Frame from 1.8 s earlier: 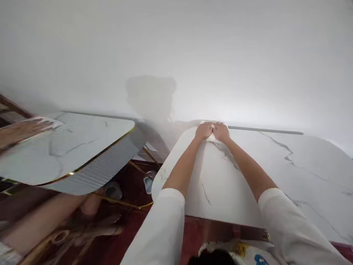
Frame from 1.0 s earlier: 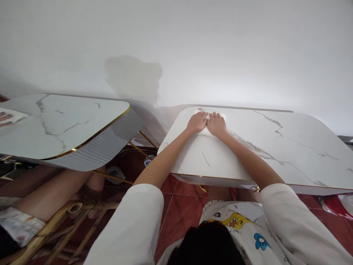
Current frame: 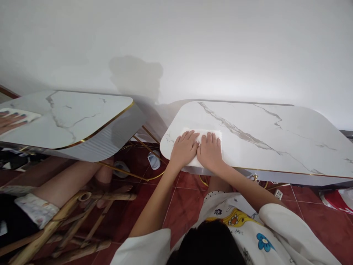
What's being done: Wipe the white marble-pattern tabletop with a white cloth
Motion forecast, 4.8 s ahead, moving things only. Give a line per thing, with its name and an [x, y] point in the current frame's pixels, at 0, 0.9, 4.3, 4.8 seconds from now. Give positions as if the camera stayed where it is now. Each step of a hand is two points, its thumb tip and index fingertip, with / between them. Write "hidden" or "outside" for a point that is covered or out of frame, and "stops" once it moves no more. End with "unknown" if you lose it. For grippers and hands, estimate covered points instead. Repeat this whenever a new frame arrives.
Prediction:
white folded cloth: [199, 148] [211, 130] [206, 108] [207, 107]
left hand: [196, 142]/[200, 135] [208, 124]/[211, 120] unknown
right hand: [200, 145]/[202, 137] [212, 125]/[213, 122] [209, 106]/[210, 104] [210, 105]/[212, 102]

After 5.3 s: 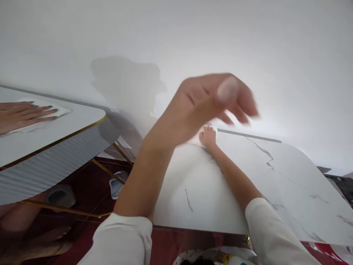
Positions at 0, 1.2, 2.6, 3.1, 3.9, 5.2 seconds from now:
white folded cloth: [201, 135] [193, 160] [202, 169] [203, 143] [207, 133] [210, 146]
left hand: [195, 97]/[208, 101] [190, 155]/[195, 147] [200, 165]/[204, 156] [201, 139]/[205, 134] [206, 130]/[209, 126] unknown
right hand: [202, 132]/[203, 129] [193, 159]/[198, 147] [203, 169]/[206, 157] [204, 141]/[206, 135] [209, 131]/[208, 127] [211, 145]/[213, 138]

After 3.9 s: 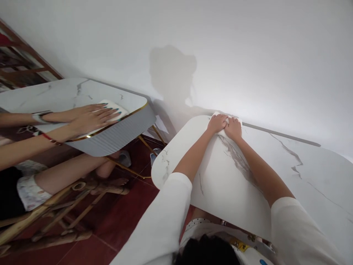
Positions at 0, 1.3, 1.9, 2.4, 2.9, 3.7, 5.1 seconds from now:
white folded cloth: [226, 124] [228, 138] [221, 160] [212, 187] [222, 190] [233, 141] [246, 133]
right hand: [229, 123]/[228, 119] [228, 138]/[231, 131] [222, 160]/[226, 148] [214, 185]/[218, 168] [224, 189]/[225, 171] [236, 139]/[236, 132] [248, 131]/[247, 127]

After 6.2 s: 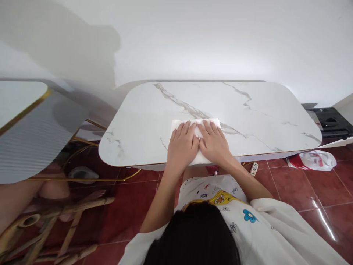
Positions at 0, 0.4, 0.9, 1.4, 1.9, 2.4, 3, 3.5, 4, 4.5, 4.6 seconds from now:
white folded cloth: [197, 141] [208, 141] [209, 130] [206, 103] [201, 89] [209, 86] [212, 101] [212, 132] [211, 136] [229, 136] [229, 129]
left hand: [194, 134]/[196, 122] [205, 136]/[205, 124] [207, 125]/[210, 116] [204, 98]/[206, 92] [200, 83]/[202, 79] [210, 81]/[211, 78] [212, 98]/[214, 92] [213, 128]/[212, 116] [209, 129]/[211, 119] [229, 129]/[228, 119] [229, 124]/[229, 115]
right hand: [200, 137]/[197, 123] [211, 139]/[207, 125] [211, 129]/[210, 117] [208, 101]/[207, 92] [204, 85]/[202, 79] [214, 83]/[211, 78] [215, 100]/[212, 91] [217, 129]/[212, 118] [214, 131]/[212, 119] [234, 130]/[229, 119] [233, 124]/[229, 114]

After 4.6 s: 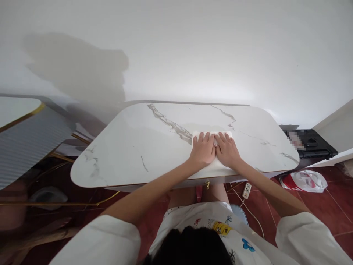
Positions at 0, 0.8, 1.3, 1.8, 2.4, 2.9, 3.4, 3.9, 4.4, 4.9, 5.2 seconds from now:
white folded cloth: [214, 149] [203, 113] [207, 112] [213, 113] [217, 137] [219, 154] [231, 152] [224, 125] [218, 112] [223, 112] [223, 112]
left hand: [213, 145]/[214, 135] [202, 108]/[206, 106] [208, 108]/[209, 105] [213, 109]/[215, 106] [217, 134]/[218, 127] [221, 151]/[220, 139] [232, 147]/[231, 138] [225, 120]/[225, 118] [219, 108]/[220, 105] [225, 107]/[224, 105] [226, 108]/[226, 106]
right hand: [217, 145]/[214, 135] [206, 109]/[205, 105] [210, 108]/[209, 103] [217, 110]/[215, 104] [219, 133]/[218, 125] [223, 150]/[221, 139] [234, 147]/[230, 136] [227, 121]/[224, 115] [222, 108]/[220, 103] [227, 107]/[224, 103] [229, 108]/[225, 104]

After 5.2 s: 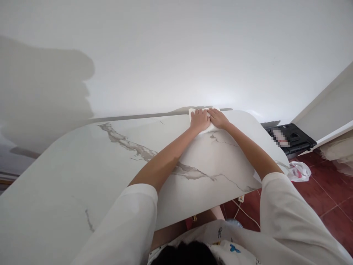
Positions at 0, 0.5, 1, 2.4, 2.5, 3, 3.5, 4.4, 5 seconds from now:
white folded cloth: [205, 120] [211, 131] [218, 158] [218, 139] [216, 136] [210, 123] [206, 119] [217, 126] [228, 146]
left hand: [207, 116]/[207, 113] [212, 127]/[211, 123] [219, 154]/[216, 143] [219, 135]/[217, 130] [218, 132]/[216, 128] [211, 119]/[211, 116] [210, 115]/[208, 112] [221, 122]/[218, 118] [231, 142]/[226, 134]
right hand: [210, 115]/[206, 110] [215, 126]/[210, 120] [221, 152]/[216, 141] [221, 134]/[215, 127] [220, 131]/[215, 124] [215, 119]/[209, 113] [212, 114]/[206, 109] [223, 121]/[218, 115] [231, 139]/[225, 132]

